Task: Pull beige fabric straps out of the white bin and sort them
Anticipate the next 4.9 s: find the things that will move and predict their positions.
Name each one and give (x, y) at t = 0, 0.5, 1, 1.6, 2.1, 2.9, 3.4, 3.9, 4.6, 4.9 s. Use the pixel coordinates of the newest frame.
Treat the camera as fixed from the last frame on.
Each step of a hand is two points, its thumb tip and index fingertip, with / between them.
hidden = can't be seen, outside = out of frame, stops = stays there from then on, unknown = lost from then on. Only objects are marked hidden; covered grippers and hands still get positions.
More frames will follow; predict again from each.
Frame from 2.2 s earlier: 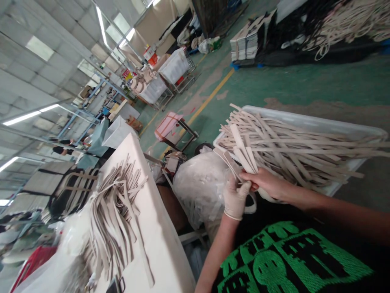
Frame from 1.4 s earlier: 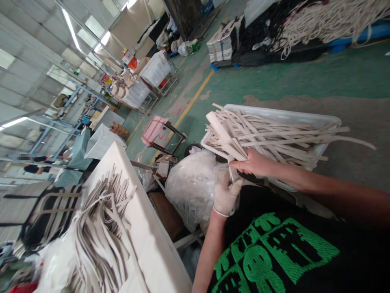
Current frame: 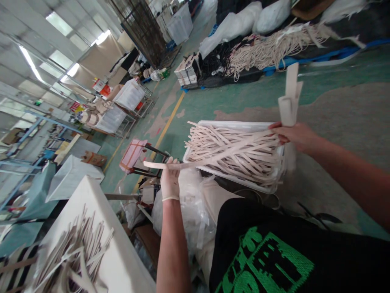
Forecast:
bunch of beige fabric straps: hidden (289, 130) (208, 198) (199, 201) (201, 202) (224, 183) (220, 186) (207, 192) (185, 203) (184, 190)
single beige fabric strap: (213, 158) (235, 150) hidden hidden hidden hidden hidden hidden hidden hidden
single beige fabric strap: hidden hidden hidden hidden hidden (217, 192) (215, 196) (203, 205) (183, 221) (184, 204)
clear plastic sleeve: hidden hidden hidden hidden hidden (197, 221) (198, 218) (178, 222) (171, 228) (182, 218)
left hand: (166, 163)/(172, 157) (192, 171)/(190, 172) (204, 199)/(206, 200) (195, 206)/(196, 208) (193, 208)/(197, 211) (208, 220)/(207, 228) (209, 219)/(202, 220) (181, 219)/(186, 226) (186, 225)/(183, 228) (178, 213)/(187, 221)

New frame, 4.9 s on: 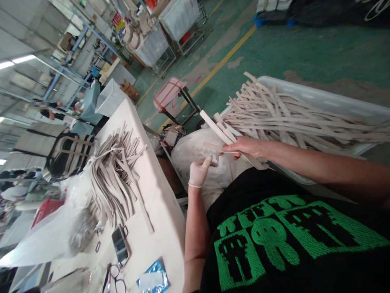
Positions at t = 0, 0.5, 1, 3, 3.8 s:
bunch of beige fabric straps: (227, 137) (223, 139) (247, 148) (247, 163) (256, 158)
single beige fabric strap: (219, 149) (225, 159) (234, 162) (226, 165) (233, 161)
left hand: (211, 154)/(216, 164) (231, 159)/(232, 161) (214, 149)/(215, 155) (232, 157)/(231, 162) (231, 156)/(231, 158)
right hand: (220, 152)/(222, 151) (217, 157)/(222, 155) (240, 162)/(243, 168) (239, 172)/(247, 177) (244, 167)/(253, 178)

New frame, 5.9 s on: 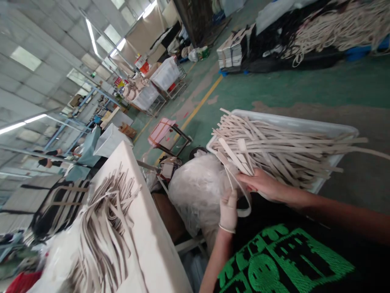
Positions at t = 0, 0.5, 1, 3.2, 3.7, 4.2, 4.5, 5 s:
bunch of beige fabric straps: (244, 163) (256, 148) (276, 152) (337, 147) (303, 154) (222, 183) (217, 175) (220, 161)
single beige fabric strap: (245, 195) (254, 183) (256, 179) (284, 155) (259, 157) hidden hidden hidden
clear plastic sleeve: (243, 203) (254, 183) (257, 179) hidden hidden hidden hidden hidden
clear plastic sleeve: hidden hidden hidden hidden (205, 197) (207, 203) (220, 194) (226, 190)
left hand: (238, 189)/(242, 186) (259, 197)/(260, 199) (256, 190)/(261, 197) (213, 193)/(208, 191) (209, 199)/(209, 197) (207, 202)/(193, 192) (229, 204)/(211, 187) (234, 203)/(234, 202)
right hand: (233, 178)/(243, 182) (244, 162)/(251, 165) (255, 166)/(264, 170) (309, 146)/(307, 150) (281, 160)/(280, 161) (217, 194)/(222, 203) (209, 185)/(218, 187) (212, 173)/(218, 175)

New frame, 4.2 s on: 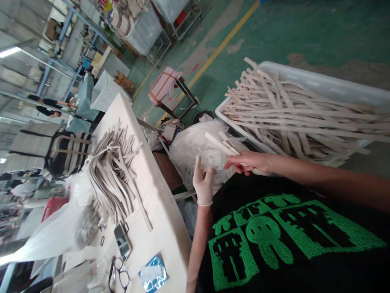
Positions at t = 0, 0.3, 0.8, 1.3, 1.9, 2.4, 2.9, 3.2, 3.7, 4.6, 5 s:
bunch of beige fabric straps: (232, 150) (227, 140) (236, 125) (232, 122) (236, 119) (228, 120) (236, 140) (244, 154) (246, 156) (240, 169) (241, 168)
clear plastic sleeve: (210, 167) (227, 161) (234, 157) (231, 160) (232, 154) (235, 159) (220, 162) (216, 161) (210, 152) (205, 153) (205, 152)
left hand: (211, 167)/(197, 155) (235, 171)/(218, 153) (240, 170)/(238, 169) (245, 171)/(238, 173) (240, 166)/(240, 164) (253, 178)/(254, 177) (222, 158)/(224, 161) (213, 156)/(214, 159) (209, 153)/(211, 156) (202, 150)/(205, 150) (203, 150)/(204, 148)
right hand: (223, 160)/(226, 169) (216, 150)/(225, 154) (224, 138)/(229, 141) (219, 135)/(227, 138) (225, 131)/(226, 136) (215, 134)/(220, 136) (232, 138)/(230, 152) (237, 162)/(246, 175) (238, 166)/(240, 174) (240, 175)/(245, 181) (243, 173)/(245, 176)

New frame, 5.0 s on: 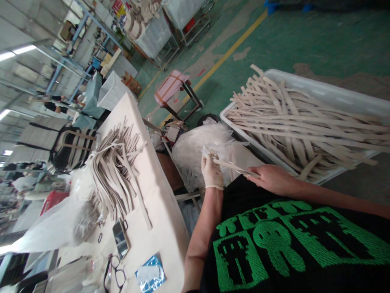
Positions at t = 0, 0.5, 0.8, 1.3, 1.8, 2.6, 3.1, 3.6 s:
bunch of beige fabric straps: (245, 172) (245, 172) (245, 172) (246, 168) (245, 170) (243, 173) (235, 157) (248, 152)
clear plastic sleeve: (209, 154) (208, 153) (208, 153) (209, 152) (208, 153) (208, 155) (217, 151) hidden
left hand: (207, 151)/(208, 149) (206, 152)/(207, 149) (205, 152)/(207, 150) (206, 155)/(208, 150) (206, 155)/(206, 151) (205, 153)/(208, 153) (221, 153)/(222, 153) unknown
right hand: (247, 176)/(248, 180) (246, 177)/(250, 181) (246, 177)/(249, 181) (246, 172)/(247, 175) (246, 174)/(247, 177) (245, 177)/(249, 182) (232, 166)/(236, 176) (241, 161)/(248, 172)

